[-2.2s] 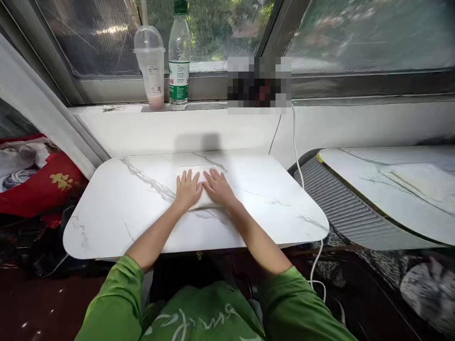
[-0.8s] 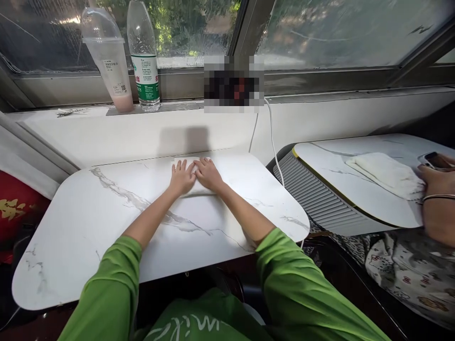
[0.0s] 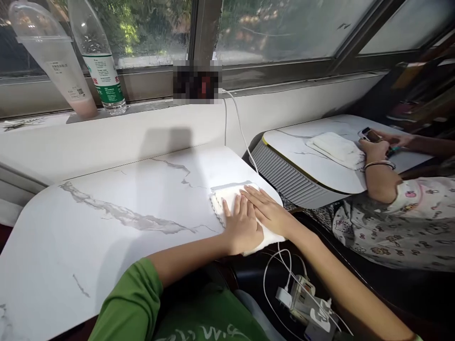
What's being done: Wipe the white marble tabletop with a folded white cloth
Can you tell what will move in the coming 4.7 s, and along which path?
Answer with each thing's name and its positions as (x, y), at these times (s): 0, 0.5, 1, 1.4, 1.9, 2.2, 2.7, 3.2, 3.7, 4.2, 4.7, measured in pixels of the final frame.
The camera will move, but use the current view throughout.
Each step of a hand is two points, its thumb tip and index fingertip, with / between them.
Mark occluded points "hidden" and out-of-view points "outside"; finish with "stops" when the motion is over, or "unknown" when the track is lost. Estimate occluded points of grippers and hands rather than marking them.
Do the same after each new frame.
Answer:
folded white cloth: (246, 218) (219, 167) (213, 158) (212, 178) (193, 226) (174, 198) (157, 178) (153, 237) (112, 202) (98, 231) (43, 276)
left hand: (259, 221)/(250, 201) (222, 163)/(223, 155) (216, 154)/(216, 148) (215, 173)/(216, 164) (194, 229)/(200, 210) (173, 190)/(179, 181) (157, 173)/(158, 165) (158, 235)/(158, 216) (113, 200)/(117, 189) (96, 228)/(102, 211) (44, 261)/(57, 241)
right hand: (251, 206)/(239, 192) (224, 158)/(218, 153) (219, 151)/(214, 145) (218, 168)/(213, 160) (196, 219)/(193, 201) (178, 185)/(170, 177) (162, 165)/(156, 163) (159, 234)/(151, 213) (116, 203)/(114, 186) (98, 232)/(98, 210) (45, 272)/(47, 241)

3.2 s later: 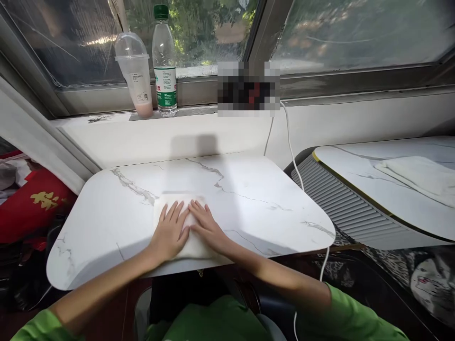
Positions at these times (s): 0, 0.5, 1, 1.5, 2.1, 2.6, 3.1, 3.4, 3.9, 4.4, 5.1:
folded white cloth: (183, 226) (150, 189) (137, 210) (96, 235) (109, 189) (127, 223) (163, 208) (167, 187) (178, 204) (189, 216) (196, 193)
left hand: (189, 226)/(190, 209) (151, 187)/(155, 178) (137, 207)/(142, 194) (98, 223)/(107, 211) (108, 185)/(112, 176) (129, 220)/(131, 206) (160, 203)/(162, 191) (165, 184)/(168, 175) (175, 200)/(175, 189) (189, 211)/(188, 198) (193, 189)/(194, 180)
right hand: (190, 225)/(184, 205) (153, 190)/(153, 175) (138, 211)/(139, 193) (98, 232)/(101, 208) (108, 190)/(113, 176) (133, 228)/(132, 210) (163, 198)/(158, 191) (169, 179)/(163, 175) (179, 195)/(173, 187) (191, 205)/(182, 197) unknown

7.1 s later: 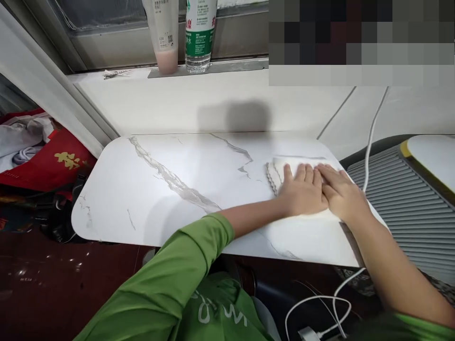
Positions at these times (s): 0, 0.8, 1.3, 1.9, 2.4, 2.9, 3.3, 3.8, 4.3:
folded white cloth: (307, 190) (282, 176) (254, 184) (242, 154) (209, 217) (207, 164) (204, 163) (178, 216) (160, 150)
left hand: (323, 189)/(316, 170) (291, 179)/(290, 160) (259, 182)/(262, 168) (245, 152)/(248, 141) (215, 219)/(220, 197) (204, 154)/(210, 148) (204, 158)/(207, 148) (182, 214)/(189, 195) (155, 144)/(164, 139)
right hand: (322, 181)/(314, 168) (292, 173)/(289, 157) (261, 178)/(262, 161) (247, 150)/(251, 140) (216, 212)/(218, 189) (206, 152)/(203, 144) (211, 152)/(204, 149) (185, 210)/(183, 191) (163, 145)/(163, 137)

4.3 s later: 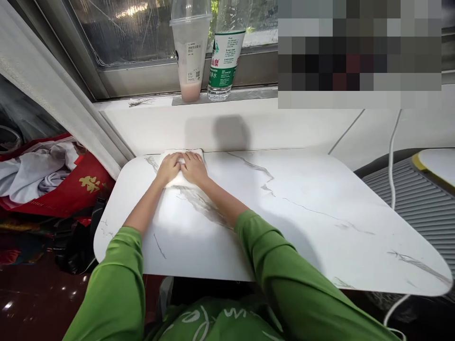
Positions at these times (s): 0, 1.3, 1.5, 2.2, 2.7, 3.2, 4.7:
folded white cloth: (181, 169) (163, 169) (174, 189) (205, 191) (233, 186) (274, 225) (331, 173)
left hand: (177, 163)/(185, 157) (160, 164)/(164, 159) (173, 184)/(175, 175) (205, 184)/(214, 179) (236, 183)/(240, 174) (287, 224)/(289, 203) (344, 177)/(341, 162)
right hand: (185, 164)/(183, 156) (163, 168)/(163, 158) (175, 188)/(175, 174) (212, 183)/(207, 169) (238, 186)/(234, 171) (286, 220)/(281, 196) (335, 161)/(328, 153)

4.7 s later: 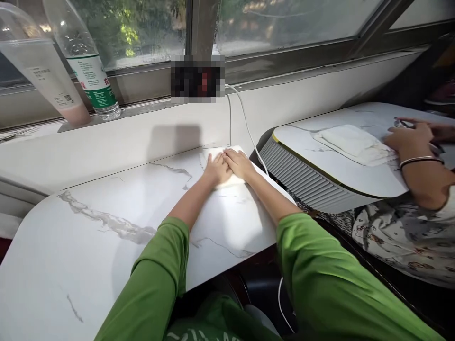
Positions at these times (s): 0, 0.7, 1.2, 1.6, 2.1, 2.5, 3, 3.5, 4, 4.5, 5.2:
folded white cloth: (226, 167) (210, 190) (171, 233) (149, 193) (147, 221) (129, 278) (100, 200) (81, 237) (29, 300) (78, 211) (138, 289)
left hand: (232, 169)/(229, 157) (220, 192)/(217, 177) (181, 235)/(181, 212) (151, 188)/(153, 175) (149, 219)/(149, 203) (124, 275)/(127, 250) (98, 196)/(101, 187) (81, 243)/(80, 223) (18, 309)/(25, 280) (65, 208)/(69, 199) (137, 287)/(130, 256)
right hand: (224, 157)/(222, 152) (214, 181)/(210, 171) (172, 222)/(168, 204) (144, 183)/(143, 175) (143, 213)/(138, 202) (126, 277)/(114, 259) (102, 203)/(99, 188) (82, 245)/(77, 224) (22, 311)/(21, 279) (74, 211)/(72, 198) (141, 285)/(130, 256)

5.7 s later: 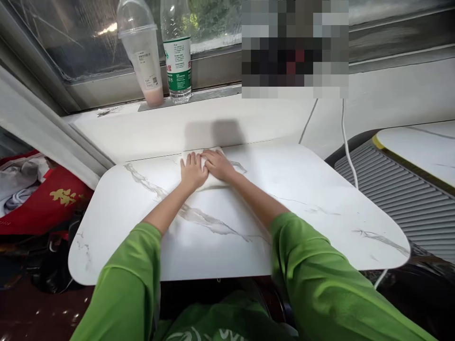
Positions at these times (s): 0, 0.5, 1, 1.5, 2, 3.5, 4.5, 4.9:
folded white cloth: (204, 170) (244, 199) (341, 229) (304, 169) (287, 159) (240, 169) (200, 193) (193, 173)
left hand: (204, 167)/(199, 155) (253, 198)/(246, 179) (362, 237)/(343, 207) (314, 169)/(308, 154) (294, 157)/(289, 146) (243, 163)/(237, 153) (200, 188)/(200, 176) (194, 166)/(194, 160)
right hand: (206, 161)/(198, 156) (251, 191)/(242, 179) (351, 222)/(329, 199) (313, 162)/(298, 152) (298, 151)/(288, 143) (251, 162)/(243, 157) (206, 189)/(197, 178) (199, 167)/(191, 165)

